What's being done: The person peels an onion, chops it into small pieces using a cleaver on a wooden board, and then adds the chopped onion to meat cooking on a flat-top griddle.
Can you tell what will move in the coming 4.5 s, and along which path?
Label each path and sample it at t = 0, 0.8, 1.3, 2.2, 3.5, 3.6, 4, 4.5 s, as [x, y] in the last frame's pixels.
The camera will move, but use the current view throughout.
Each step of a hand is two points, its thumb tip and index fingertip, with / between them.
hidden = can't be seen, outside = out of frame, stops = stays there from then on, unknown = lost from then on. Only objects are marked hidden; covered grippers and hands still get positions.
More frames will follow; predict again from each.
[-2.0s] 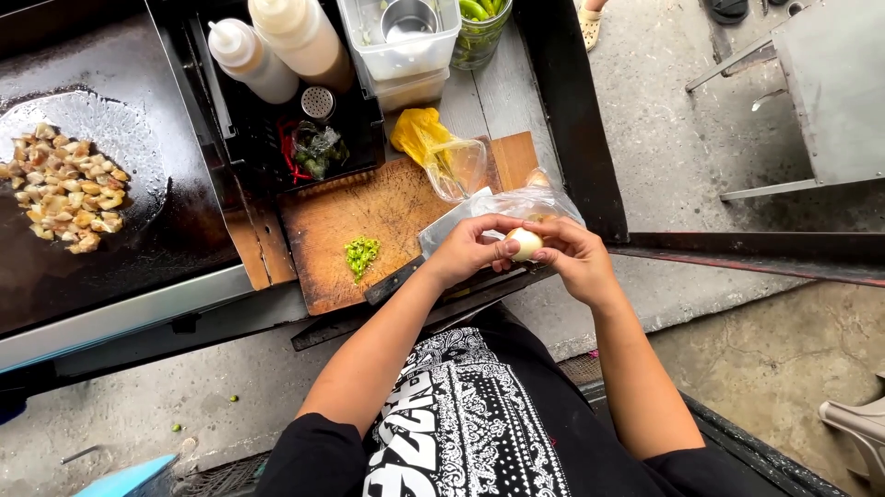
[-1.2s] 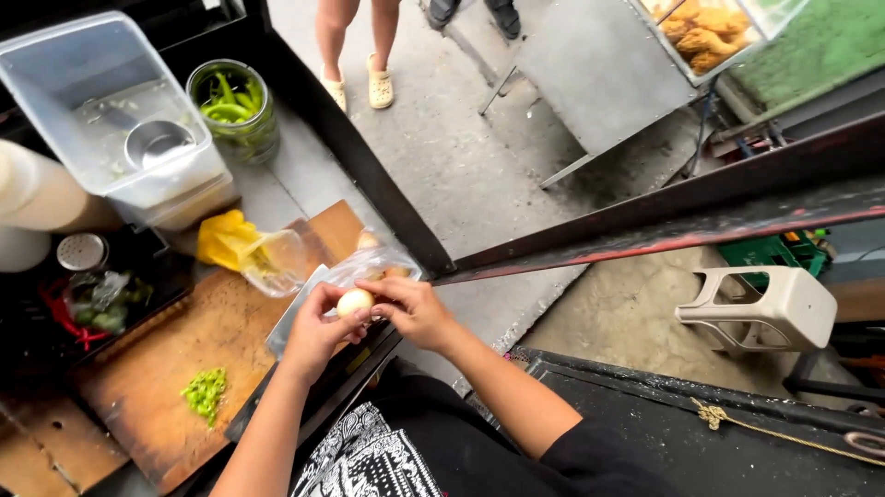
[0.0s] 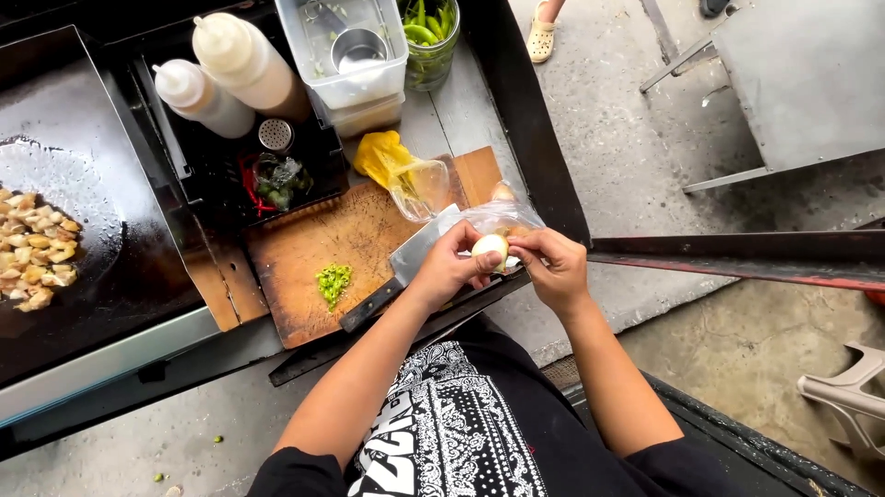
small white onion: [489, 250] [489, 246] [490, 260] [472, 245] [490, 245] stops
left hand: [500, 253]/[485, 245] [498, 251]/[489, 233] [499, 271]/[506, 246] [463, 249]/[476, 215] [503, 264]/[488, 232] stops

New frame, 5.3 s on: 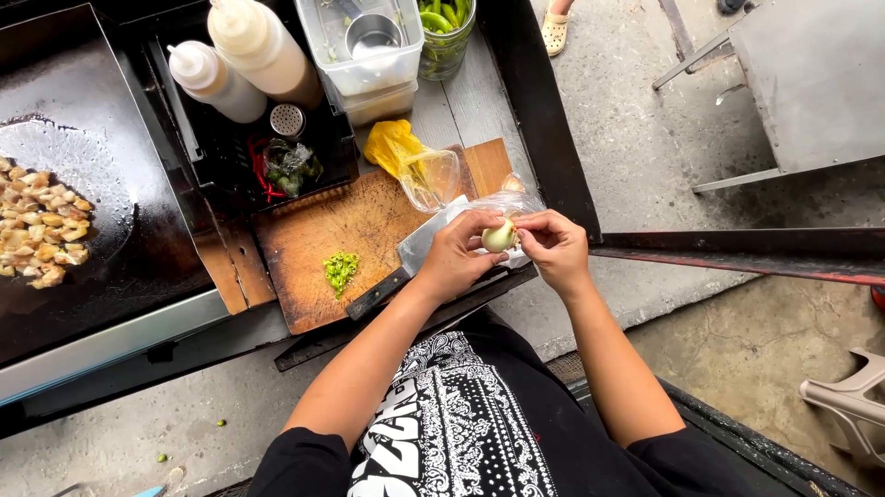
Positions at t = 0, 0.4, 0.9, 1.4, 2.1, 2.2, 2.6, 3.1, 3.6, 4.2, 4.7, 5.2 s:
left hand: [509, 258]/[501, 225] [508, 257]/[499, 225] [505, 257]/[494, 223] [513, 250]/[499, 222] [501, 245]/[501, 217] [509, 243]/[497, 219] [475, 228]/[486, 210] [489, 222]/[483, 219] [494, 216]/[507, 219] [503, 221]/[504, 217] [508, 229]/[504, 218] [500, 221]/[498, 216]
right hand: [514, 231]/[516, 226] [511, 232]/[513, 225] [512, 225]/[513, 224] [521, 218]/[520, 223] [519, 227]/[524, 230] [521, 226]/[526, 234] [537, 215]/[537, 219] [501, 244]/[504, 219] [498, 252]/[522, 223] [506, 245]/[517, 226] stops

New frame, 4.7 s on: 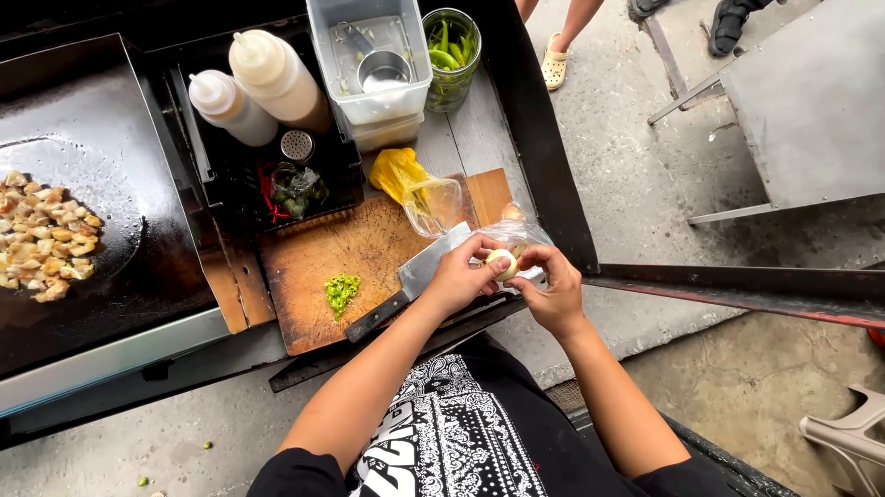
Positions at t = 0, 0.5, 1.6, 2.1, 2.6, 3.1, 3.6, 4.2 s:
small white onion: [502, 264] [499, 259] [495, 261] [494, 261] [488, 266] [442, 293] [491, 325] [514, 274]
black-handled cleaver: [423, 269] [423, 269] [423, 269] [423, 269] [423, 269] [423, 269] [420, 267] [388, 313]
left hand: [507, 257]/[503, 246] [499, 249]/[497, 243] [495, 253]/[498, 240] [491, 252]/[495, 240] [480, 265]/[485, 251] [437, 299]/[426, 271] [376, 324]/[383, 318] [373, 377]/[375, 334]
right hand: [503, 277]/[524, 257] [501, 272]/[522, 257] [493, 275]/[508, 248] [519, 244]/[519, 246] [509, 246]/[508, 253] [457, 319]/[454, 284] [473, 329]/[474, 316] [519, 274]/[515, 257]

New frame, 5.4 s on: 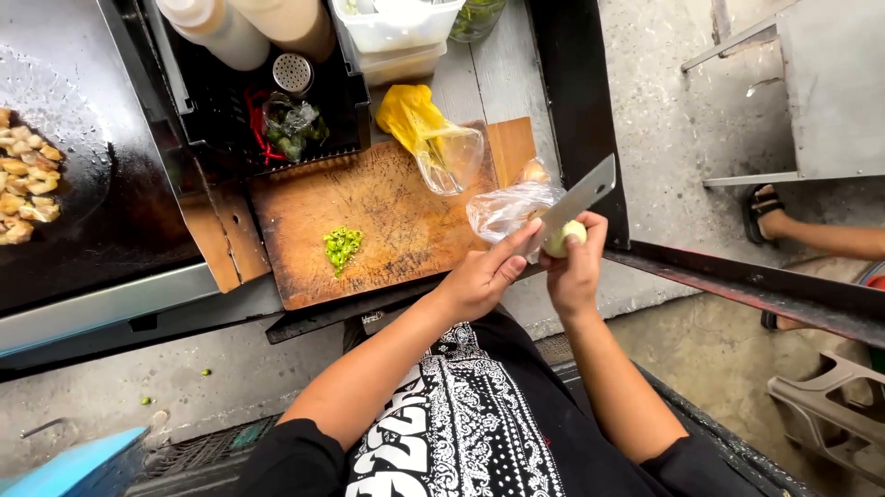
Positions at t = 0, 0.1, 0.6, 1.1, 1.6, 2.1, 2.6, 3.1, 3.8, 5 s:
small white onion: [566, 237] [565, 237] [568, 236] [559, 222] [556, 232] [562, 258] [566, 249] hidden hidden [380, 257]
black-handled cleaver: [570, 206] [567, 181] [569, 145] [549, 248] [563, 241] [575, 205] [580, 170] [412, 237] [352, 283] [352, 285]
left hand: [523, 260]/[538, 219] [527, 253]/[536, 201] [548, 249]/[540, 171] [498, 307]/[513, 267] [514, 293]/[531, 254] [532, 257]/[552, 235] [543, 259]/[553, 194] [402, 307]/[398, 260] [346, 337]/[344, 308] [301, 330]/[317, 308]
right hand: [572, 235]/[574, 220] [577, 234]/[574, 217] [553, 242]/[579, 223] [543, 236]/[580, 216] [540, 245]/[572, 225] [545, 258]/[571, 257] [544, 253]/[582, 246] [498, 149]/[495, 138] [538, 240]/[530, 227] [392, 265]/[368, 249]

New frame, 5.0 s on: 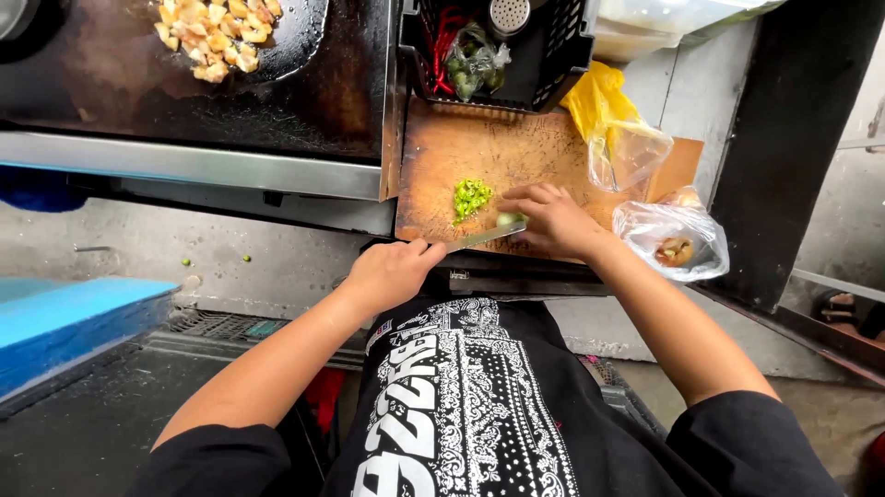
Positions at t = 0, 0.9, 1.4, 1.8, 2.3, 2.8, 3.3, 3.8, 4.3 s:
small white onion: [510, 221] [508, 223] [514, 211] [534, 227] [531, 226] [528, 226] stops
black-handled cleaver: [480, 237] [489, 231] [441, 248] [468, 238] [502, 231] [508, 232] [514, 237] [519, 240] [516, 246]
left hand: [420, 261]/[441, 245] [441, 251]/[468, 232] [401, 263]/[419, 250] [427, 275]/[424, 272] [438, 263]/[463, 240] [446, 260]/[475, 239] [454, 267]/[482, 244] [464, 267]/[488, 247] [466, 271]/[484, 256]
right hand: [517, 233]/[503, 209] [506, 244]/[503, 215] [520, 243]/[510, 187] [527, 237]/[537, 215] [541, 240]/[532, 212] [533, 241]/[529, 219] [533, 243]/[530, 224] [532, 244]/[534, 230] [533, 243]/[536, 234]

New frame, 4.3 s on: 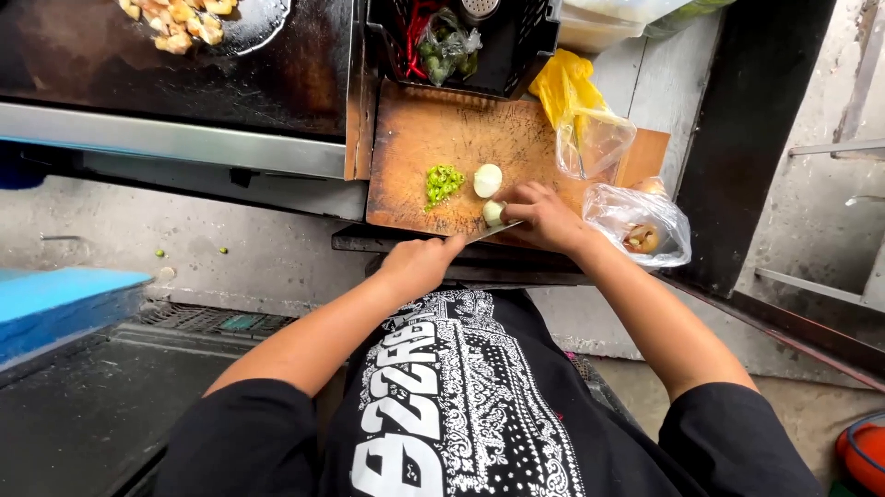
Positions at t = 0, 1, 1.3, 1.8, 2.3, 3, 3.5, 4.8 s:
small white onion: [494, 213] [496, 213] [485, 202] [478, 201] [482, 198] [479, 195] [483, 195] [473, 193]
black-handled cleaver: [487, 233] [463, 212] [471, 194] [478, 184] [508, 159] [497, 176] [500, 179] [498, 223]
left hand: [436, 258]/[455, 243] [414, 244]/[429, 230] [427, 231]/[438, 220] [440, 226]/[446, 214] [468, 219]/[472, 202] [466, 230]/[466, 210] [469, 234]/[468, 209] [456, 243]/[470, 232]
right hand: [505, 232]/[507, 222] [508, 231]/[509, 213] [485, 222]/[497, 202] [478, 217]/[490, 202] [479, 217]/[489, 205] [477, 215]/[491, 207] [481, 213]/[492, 208] [485, 169]/[464, 155]

